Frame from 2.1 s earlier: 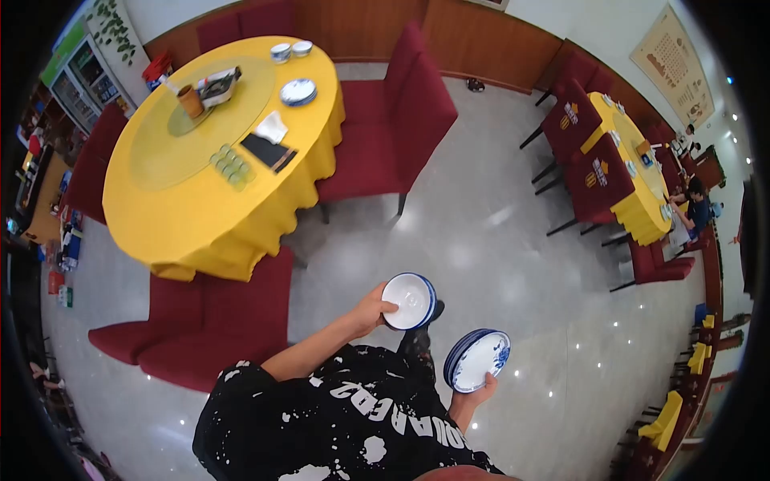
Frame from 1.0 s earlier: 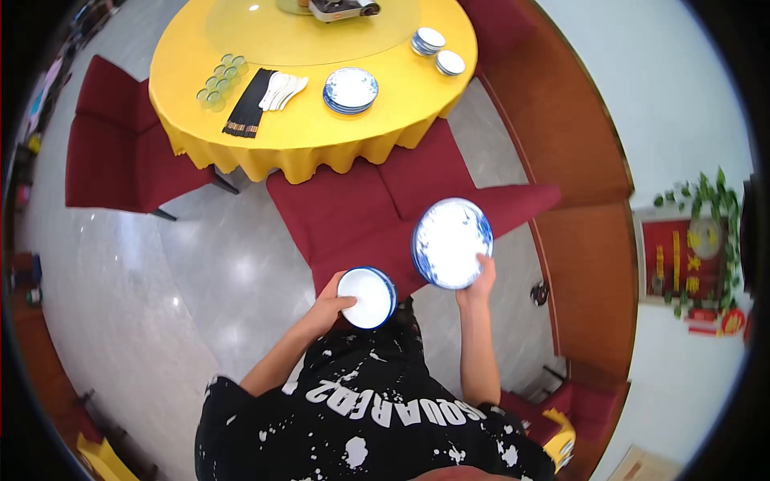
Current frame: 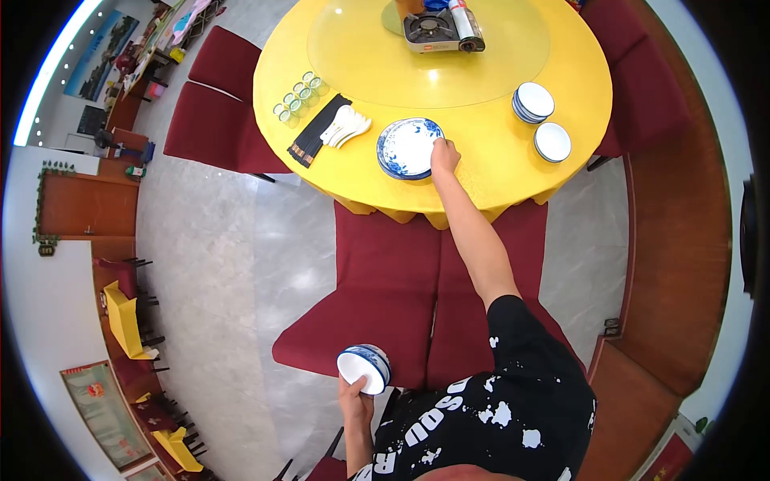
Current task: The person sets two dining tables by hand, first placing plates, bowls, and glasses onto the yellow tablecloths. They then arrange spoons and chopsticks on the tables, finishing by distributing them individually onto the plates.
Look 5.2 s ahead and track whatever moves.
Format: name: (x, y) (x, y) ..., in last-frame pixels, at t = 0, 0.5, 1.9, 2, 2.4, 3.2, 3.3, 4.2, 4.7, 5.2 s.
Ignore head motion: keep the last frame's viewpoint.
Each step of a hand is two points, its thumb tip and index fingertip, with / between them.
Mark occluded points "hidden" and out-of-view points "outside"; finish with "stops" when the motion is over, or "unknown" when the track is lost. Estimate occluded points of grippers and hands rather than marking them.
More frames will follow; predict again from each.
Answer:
stack of blue-and-white plates: (411, 147) (396, 142) (396, 142) (396, 142) (396, 142) (396, 142) (396, 142) (396, 142) (396, 142) hidden
stack of blue-rimmed bowls: (363, 369) (409, 378) (593, 177) (576, 146) (555, 128) (598, 202) (614, 239) (571, 436) outside (265, 462)
left hand: (365, 380)/(352, 358) (406, 391)/(393, 366) (579, 175)/(570, 175) (562, 142)/(555, 145) (545, 128)/(534, 133) (582, 218)/(575, 211) (604, 258)/(596, 246) (557, 456)/(554, 446) outside (257, 462)/(260, 455)
right hand: (439, 139)/(440, 141) (454, 267)/(444, 261) (605, 176)/(594, 169) (586, 139)/(575, 136) (564, 120)/(556, 113) (583, 179)/(582, 192) (597, 222)/(594, 234) (548, 439)/(550, 441) outside (250, 454)/(256, 459)

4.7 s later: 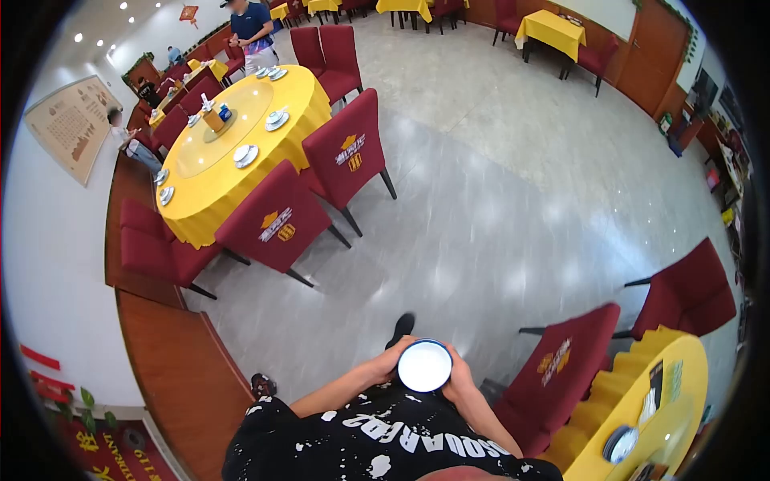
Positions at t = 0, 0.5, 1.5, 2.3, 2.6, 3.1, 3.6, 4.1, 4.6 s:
stack of blue-rimmed bowls: (425, 366) (508, 172) (555, 50) (538, 22) (537, 13) stops
left hand: (415, 338)/(427, 342) (504, 149)/(508, 160) (553, 40)/(557, 45) (534, 13)/(537, 16) (535, 6)/(538, 8) (535, 6)/(537, 8) (534, 13)/(536, 15) (536, 11)/(539, 13) (526, 11)/(528, 14)
right hand: (450, 345)/(435, 343) (526, 158)/(513, 155) (563, 46)/(558, 45) (541, 18)/(539, 18) (542, 11)/(540, 11) (540, 9)/(538, 9) (540, 14)/(538, 15) (540, 18)/(539, 20) (544, 23)/(543, 26)

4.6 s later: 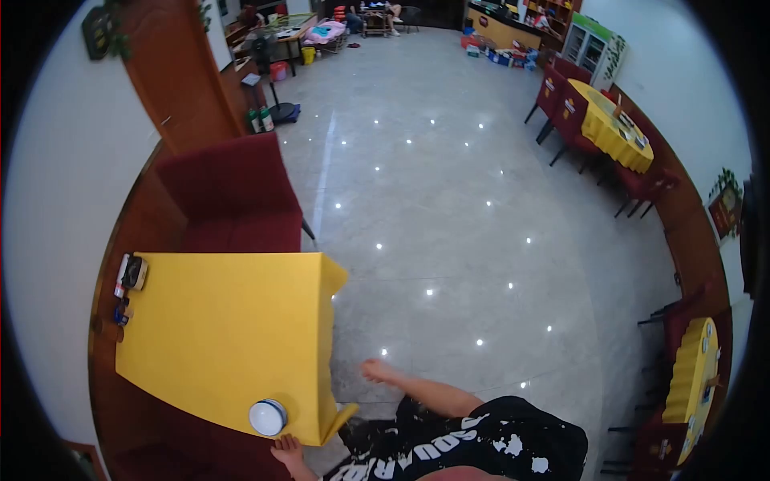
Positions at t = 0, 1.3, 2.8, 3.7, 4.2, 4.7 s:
left hand: (268, 447)/(276, 438) (561, 178)/(558, 181) (616, 131)/(614, 129) (618, 121)/(618, 119) stops
right hand: (362, 365)/(363, 367) (585, 258)/(582, 261) (628, 137)/(630, 139) (620, 121)/(621, 119) stops

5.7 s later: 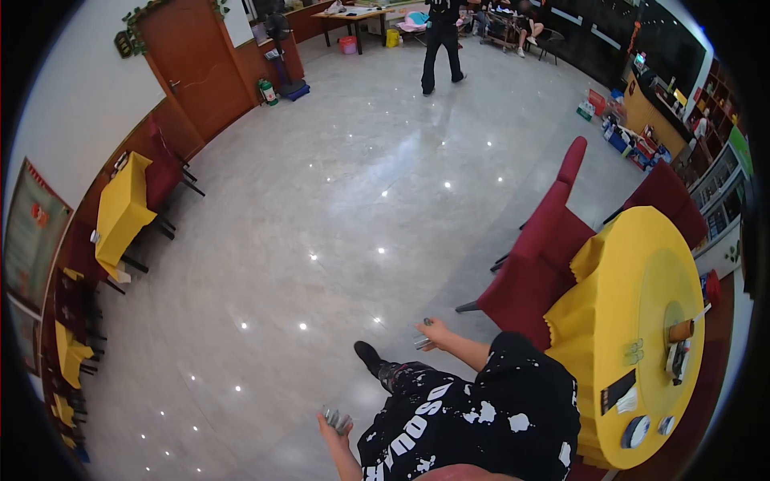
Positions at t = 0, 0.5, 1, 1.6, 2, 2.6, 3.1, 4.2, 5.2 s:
pair of small clear glasses: (336, 420) hidden hidden hidden (141, 280) (110, 235) (101, 223) stops
pair of small clear glasses: (423, 335) (260, 275) (269, 250) (199, 213) (152, 206) (116, 211) (106, 217) stops
left hand: (316, 416)/(329, 413) (253, 367)/(261, 377) (176, 301)/(183, 310) (154, 274)/(155, 284) (135, 268)/(138, 278) (106, 227)/(107, 233) (100, 217)/(99, 221) (98, 217)/(98, 219) unknown
right hand: (414, 325)/(422, 323) (250, 263)/(262, 266) (258, 244)/(273, 244) (190, 212)/(200, 209) (144, 203)/(152, 201) (110, 207)/(115, 207) (101, 216)/(105, 213) (97, 217)/(101, 212) (110, 235)/(113, 237)

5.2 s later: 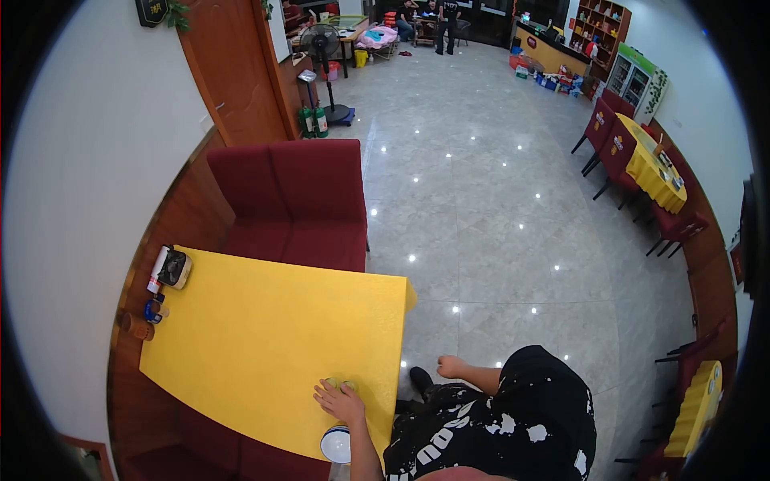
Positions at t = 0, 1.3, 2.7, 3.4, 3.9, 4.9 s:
right hand: (439, 368)/(440, 365) (546, 320)/(544, 322) (627, 235)/(625, 237) (645, 231)/(644, 233) (662, 242)/(660, 244) (696, 214)/(694, 215)

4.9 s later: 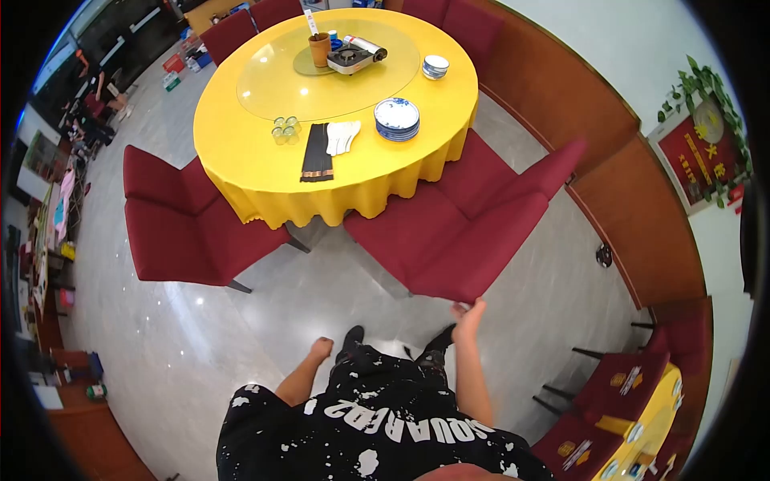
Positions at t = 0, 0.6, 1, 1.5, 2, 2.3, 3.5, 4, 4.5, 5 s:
left hand: (333, 341)/(332, 343) (432, 286)/(425, 283) (326, 296)/(325, 297) (299, 176)/(294, 176) (302, 170)/(294, 172) (302, 169)/(294, 170) (307, 168)/(292, 169) (312, 167)/(293, 169) (315, 165)/(297, 159) (305, 167)/(294, 161)
right hand: (480, 298)/(471, 294) (507, 231)/(528, 224) (504, 228)/(527, 219) (497, 219)/(525, 221) (499, 217)/(525, 229) stops

